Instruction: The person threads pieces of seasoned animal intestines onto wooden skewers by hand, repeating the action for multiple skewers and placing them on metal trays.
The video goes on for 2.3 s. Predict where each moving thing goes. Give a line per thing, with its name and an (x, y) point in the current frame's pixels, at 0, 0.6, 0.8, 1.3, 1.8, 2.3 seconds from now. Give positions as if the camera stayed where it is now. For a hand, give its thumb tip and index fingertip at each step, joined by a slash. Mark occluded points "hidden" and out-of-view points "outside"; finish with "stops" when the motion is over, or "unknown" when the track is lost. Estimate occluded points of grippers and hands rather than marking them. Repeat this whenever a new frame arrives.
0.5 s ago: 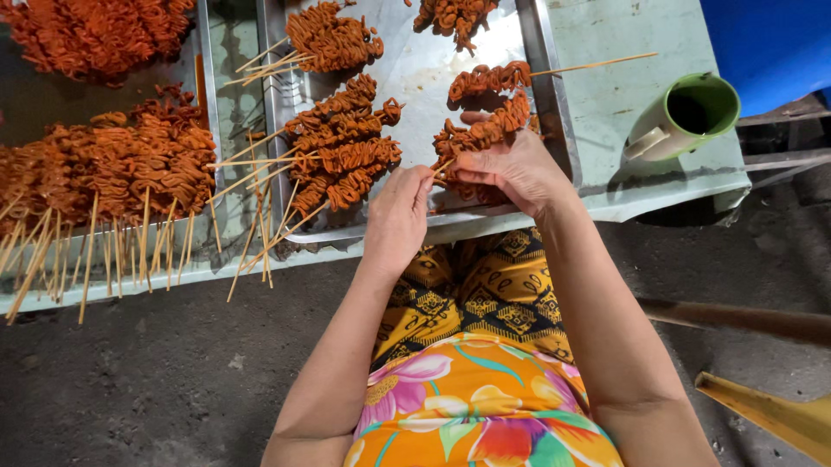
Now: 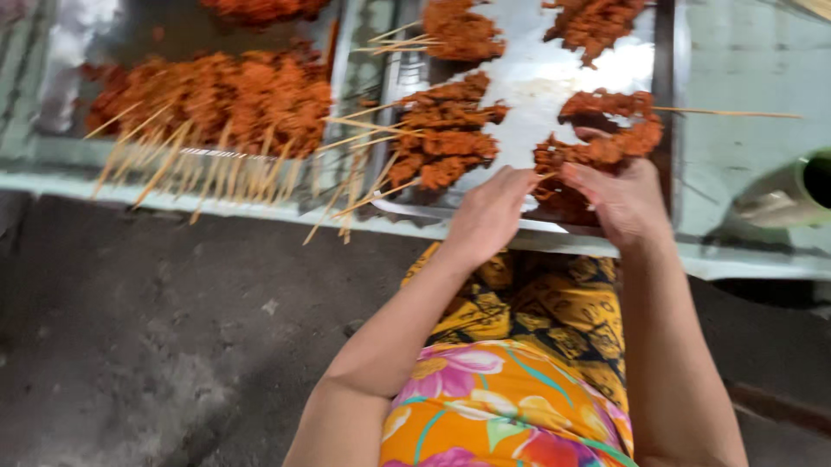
wooden skewer threaded with orange intestines: (597, 150) (299, 87) (188, 85) (212, 86) stops
left hand: (524, 192)/(531, 179) (265, 182)/(274, 167) (167, 166)/(176, 158) (373, 190)/(374, 174) (494, 216)/(491, 204) (467, 196)/(464, 188)
right hand: (569, 168)/(581, 133) (597, 160)/(594, 145) (597, 160)/(597, 147) (559, 181)/(564, 171) (548, 180)/(554, 169) (542, 184)/(548, 175)

